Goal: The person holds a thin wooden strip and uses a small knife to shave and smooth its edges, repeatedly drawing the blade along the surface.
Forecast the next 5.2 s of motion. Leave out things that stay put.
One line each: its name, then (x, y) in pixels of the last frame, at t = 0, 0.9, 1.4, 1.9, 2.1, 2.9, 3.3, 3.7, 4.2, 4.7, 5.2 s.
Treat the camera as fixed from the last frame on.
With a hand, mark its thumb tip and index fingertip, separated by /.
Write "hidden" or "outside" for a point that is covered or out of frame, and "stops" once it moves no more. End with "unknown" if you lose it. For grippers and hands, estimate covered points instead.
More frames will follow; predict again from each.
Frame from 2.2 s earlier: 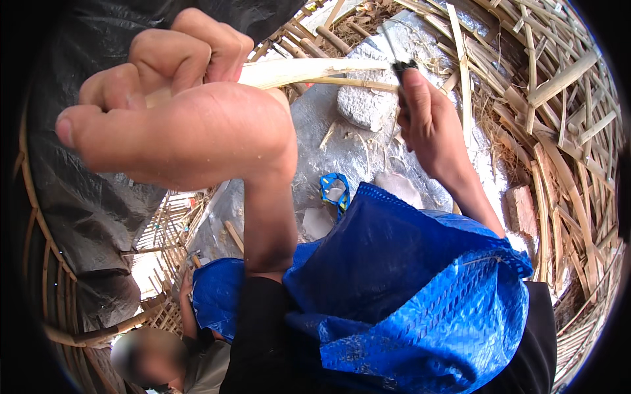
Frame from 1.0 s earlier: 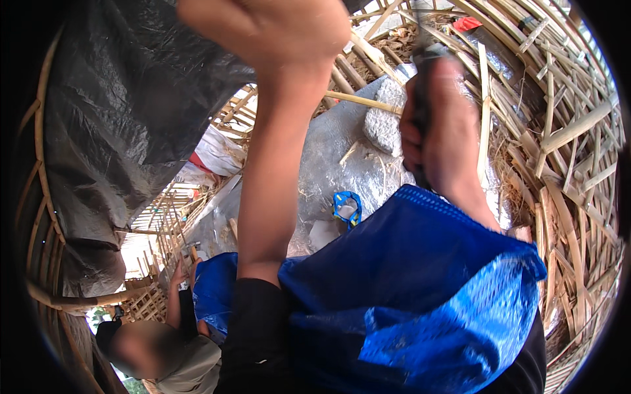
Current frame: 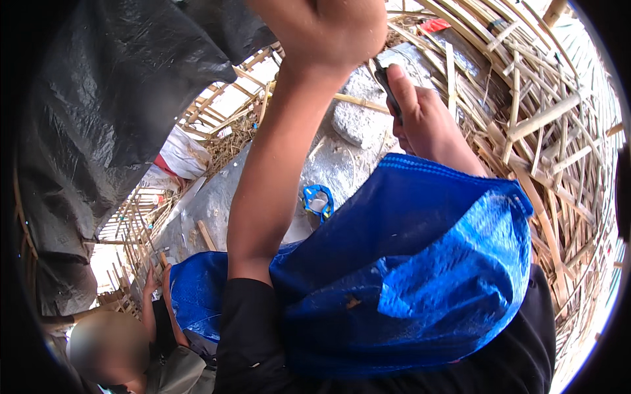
pale tapered bamboo strip: (373, 67) (401, 58) (380, 54) (348, 38) (348, 35) (350, 49) (353, 49) (369, 56) (372, 59) (420, 22) (390, 30)
small black-handled knife: (383, 75) (381, 96) (363, 89) (398, 64) (398, 59) (363, 80) (394, 43) (396, 68) (384, 83) (401, 122) (362, 105)
right hand: (392, 71)/(397, 127) (385, 106)/(398, 130) (374, 85)/(370, 109) (395, 72)/(423, 88) (403, 52)/(393, 109) (371, 94)/(379, 100) (399, 46)/(396, 96) (394, 80)/(426, 95) (382, 95)/(413, 110) (405, 126)/(408, 141) (370, 101)/(379, 128)

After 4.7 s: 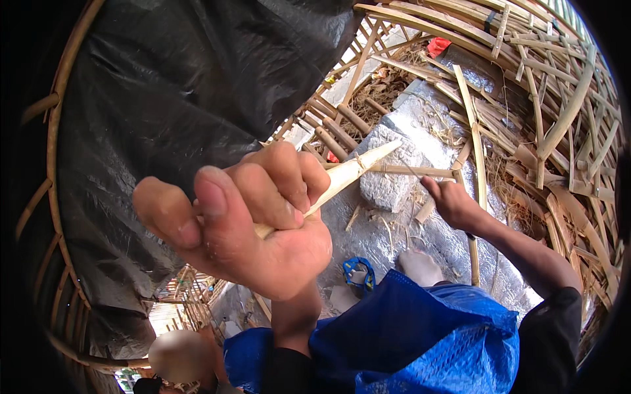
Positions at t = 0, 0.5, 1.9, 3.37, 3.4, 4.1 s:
pale tapered bamboo strip: (340, 177) (322, 184) (303, 188) (298, 159) (295, 160) (278, 142)
small black-handled knife: (422, 179) (366, 193) (375, 188) (417, 154) (416, 153) (416, 130)
left hand: (186, 189)/(204, 204) (167, 191)/(208, 196) (159, 216)/(190, 218) (172, 147)/(171, 181) (173, 138)/(168, 175) (188, 66)/(177, 94)
right hand: (425, 185)/(434, 195) (370, 192)/(391, 208) (375, 202)/(404, 197) (423, 156)/(433, 192) (428, 153)/(428, 198) (415, 135)/(441, 154)

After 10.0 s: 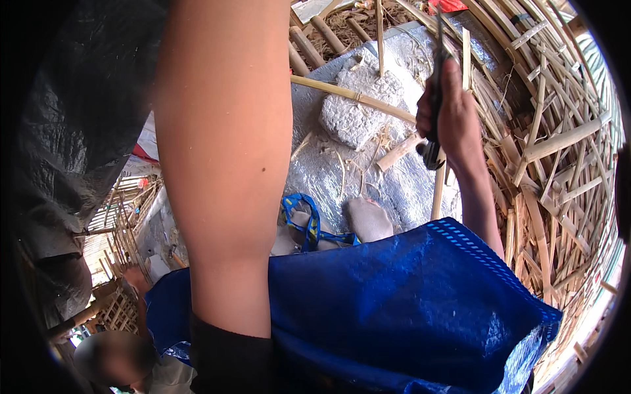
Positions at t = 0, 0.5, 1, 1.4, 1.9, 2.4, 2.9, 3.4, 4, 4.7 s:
pale tapered bamboo strip: hidden hidden outside (273, 3) (257, 18) (270, 42) (269, 33) (236, 71) (230, 52) (260, 40)
small black-handled knife: (440, 61) (442, 39) (382, 56) (408, 78) (386, 60) (366, 83) (393, 84) (312, 104) (342, 83) (352, 71)
right hand: (454, 63)/(431, 105) (463, 44)/(420, 83) (390, 53)/(389, 96) (407, 75)/(417, 114) (392, 64)/(394, 102) (375, 85)/(374, 111) (392, 83)/(397, 116) (322, 111)/(336, 136) (346, 94)/(357, 121) (359, 83)/(368, 100)

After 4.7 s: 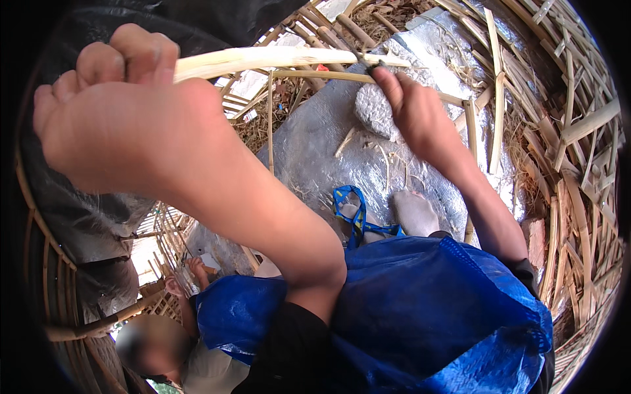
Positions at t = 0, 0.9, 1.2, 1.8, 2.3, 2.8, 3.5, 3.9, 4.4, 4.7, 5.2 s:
pale tapered bamboo strip: (271, 56) (251, 71) (257, 70) (263, 59) (255, 57) (254, 55) (252, 63) (224, 86) (209, 92) (215, 90) (206, 86)
small black-handled knife: (373, 67) (377, 78) (382, 91) (383, 91) (384, 89) (420, 89) (392, 90) (364, 98) (370, 95) (381, 87) (368, 102)
left hand: (72, 87)/(93, 121) (51, 111)/(68, 130) (52, 99)/(74, 129) unknown
right hand: (380, 78)/(394, 93) (383, 91)/(412, 101) (388, 101)/(405, 115) (389, 99)/(404, 115) (388, 98)/(398, 116) (429, 97)/(423, 130) (393, 99)/(399, 128) (370, 106)/(384, 122) (374, 107)/(392, 119) (391, 109)/(410, 100) (367, 119)/(386, 126)

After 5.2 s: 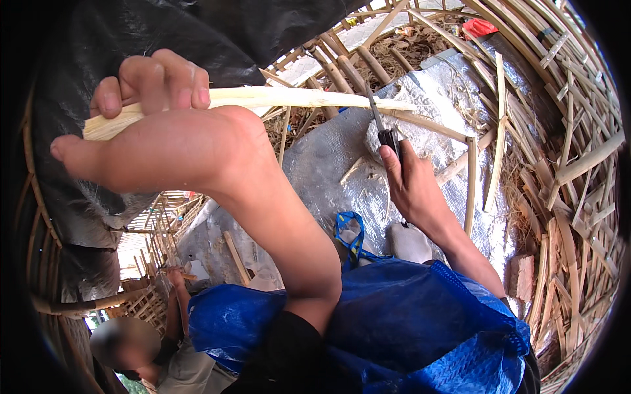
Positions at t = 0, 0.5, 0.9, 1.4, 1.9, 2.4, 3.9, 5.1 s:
pale tapered bamboo strip: (261, 97) (277, 87) (270, 93) (268, 86) (274, 92) (277, 94) (357, 86) (361, 83)
small black-handled knife: (385, 136) (399, 128) (389, 134) (393, 141) (390, 131) (394, 123) (446, 98) (462, 86)
left hand: (69, 149)/(126, 95) (65, 125)/(105, 98) (62, 123)/(126, 113) (57, 178)/(124, 83) (67, 158)/(118, 118) (69, 173)/(123, 140) (115, 134)/(144, 180) (90, 162)/(128, 212)
right hand: (383, 151)/(398, 159) (400, 140)/(407, 159) (394, 144)/(408, 154) (401, 152)/(409, 169) (392, 143)/(403, 156) (400, 131)/(413, 146) (445, 111)/(464, 117) (463, 97)/(475, 109)

